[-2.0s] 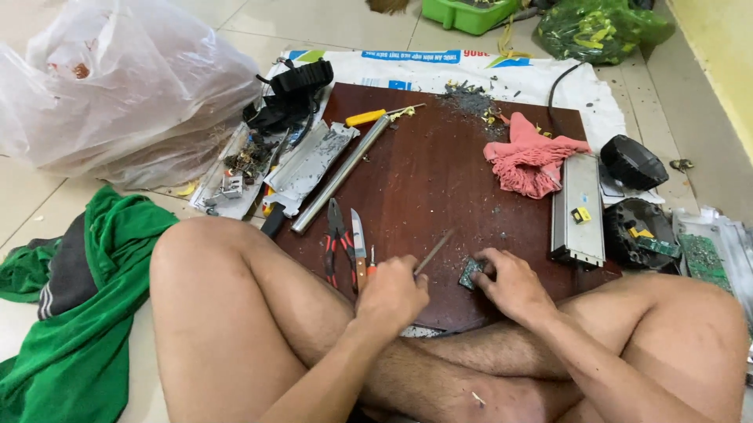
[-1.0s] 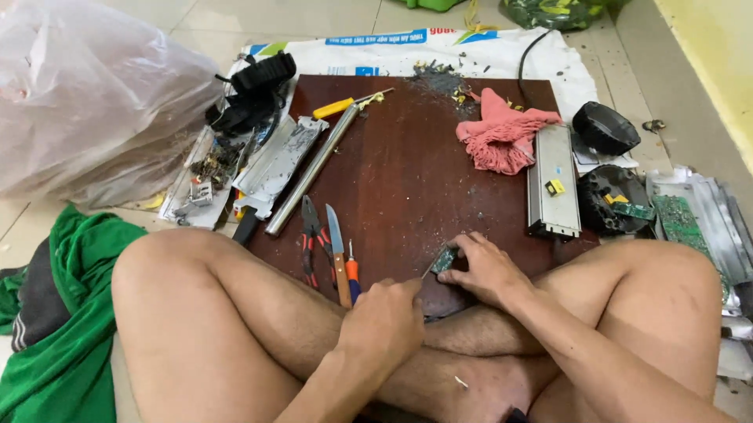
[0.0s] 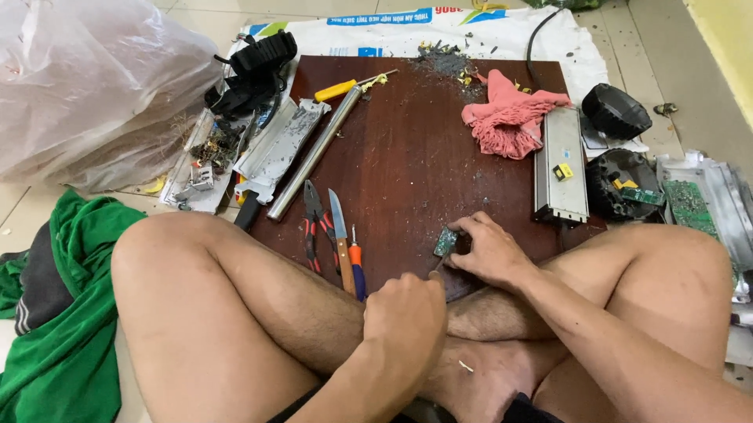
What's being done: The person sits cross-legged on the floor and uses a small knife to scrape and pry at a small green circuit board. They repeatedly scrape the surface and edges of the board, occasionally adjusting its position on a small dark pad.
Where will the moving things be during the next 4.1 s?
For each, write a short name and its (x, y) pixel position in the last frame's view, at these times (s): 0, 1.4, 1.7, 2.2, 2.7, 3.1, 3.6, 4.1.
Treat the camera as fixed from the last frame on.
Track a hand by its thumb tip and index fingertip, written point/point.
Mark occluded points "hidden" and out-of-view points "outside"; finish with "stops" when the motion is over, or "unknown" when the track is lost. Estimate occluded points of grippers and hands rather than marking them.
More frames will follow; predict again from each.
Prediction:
left hand: (424, 308)/(421, 302) (441, 298)/(430, 294) (440, 304)/(435, 291) (445, 308)/(434, 299) (437, 319)/(430, 280) (428, 297)/(429, 284) (425, 309)/(423, 278) (419, 299)/(420, 286)

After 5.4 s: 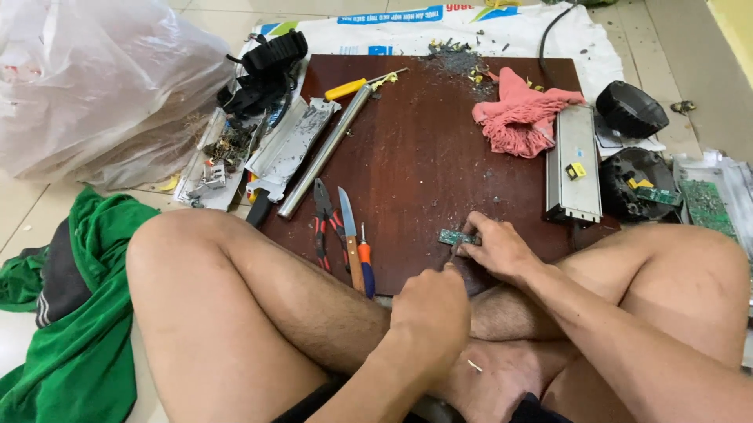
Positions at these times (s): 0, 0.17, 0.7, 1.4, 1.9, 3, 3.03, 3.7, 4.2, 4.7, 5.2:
small green circuit board: (458, 239) (459, 238) (457, 231) (457, 232) (461, 232) (462, 232) (461, 231) (476, 248) (470, 240) stops
long screwdriver with dark purple handle: (448, 266) (447, 264) (446, 262) (444, 266) (444, 264) (442, 258) (437, 261) (428, 275) (448, 264) (458, 257) (445, 256)
left hand: (447, 315)/(442, 296) (441, 298)/(442, 283) (445, 296)/(440, 267) (438, 307)/(433, 283) (433, 294)/(443, 273) (439, 289)/(443, 261) (432, 284)/(438, 259) (433, 284)/(430, 274) (448, 286)/(453, 275) (463, 287)/(467, 288) (444, 273)/(451, 261)
right hand: (466, 251)/(469, 236) (465, 252)/(471, 237) (463, 250)/(472, 235) (463, 254)/(455, 213) (465, 252)/(463, 217) (457, 251)/(468, 214) (458, 251)/(468, 215) (482, 239)/(486, 243) (484, 231)/(485, 238) stops

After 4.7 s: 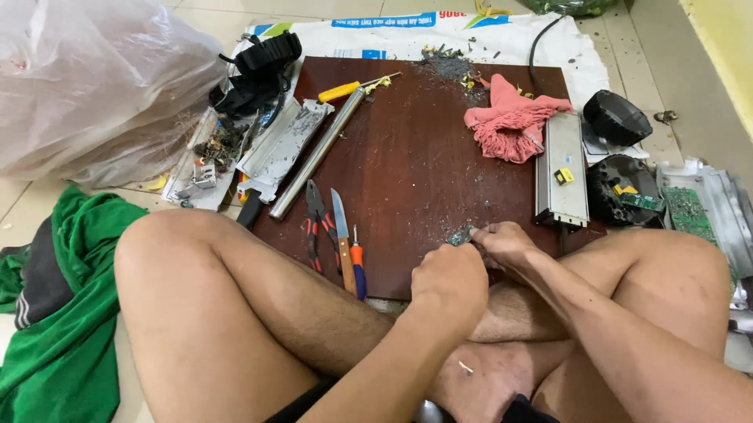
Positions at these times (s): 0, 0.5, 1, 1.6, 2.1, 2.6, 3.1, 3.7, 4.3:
small green circuit board: (462, 236) (464, 238) (465, 234) (467, 235) (469, 234) (471, 235) (477, 228) stops
long screwdriver with dark purple handle: (453, 254) (440, 253) (438, 262) (432, 267) (440, 270) (456, 253) (451, 258) stops
left hand: (458, 284)/(461, 285) (439, 269)/(445, 258) (428, 298)/(435, 273) (419, 302)/(430, 279) (433, 311)/(434, 277) (457, 273)/(461, 276) (441, 298)/(447, 267) (438, 298)/(444, 267) (444, 283)/(459, 270)

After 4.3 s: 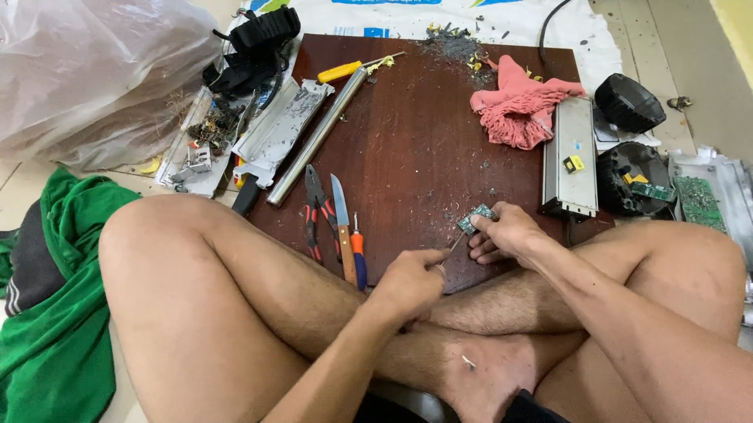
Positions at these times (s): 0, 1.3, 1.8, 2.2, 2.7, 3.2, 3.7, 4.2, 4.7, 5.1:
small green circuit board: (475, 220) (467, 223) (464, 223) (464, 224) (467, 219) (468, 217) (478, 213) (503, 195) (548, 188) (587, 181)
long screwdriver with dark purple handle: (447, 253) (442, 247) (444, 248) (444, 247) (450, 239) (447, 244) (423, 233) (425, 232) (428, 235) (430, 226)
left hand: (439, 279)/(456, 265) (430, 285)/(440, 254) (437, 294)/(443, 255) (434, 285)/(441, 252) (457, 259)/(456, 246) (435, 273)/(445, 244) (431, 267)/(420, 240) (430, 278)/(419, 244) (428, 283)/(420, 241) (432, 270)/(425, 235)
right hand: (477, 217)/(484, 222) (481, 218)/(502, 221) (469, 236)/(470, 220) (465, 237)/(469, 221) (466, 233)/(467, 223) (473, 233)/(477, 218) (489, 213)/(487, 211) (495, 201)/(501, 202) (608, 154)/(604, 157) (562, 171)/(574, 156)

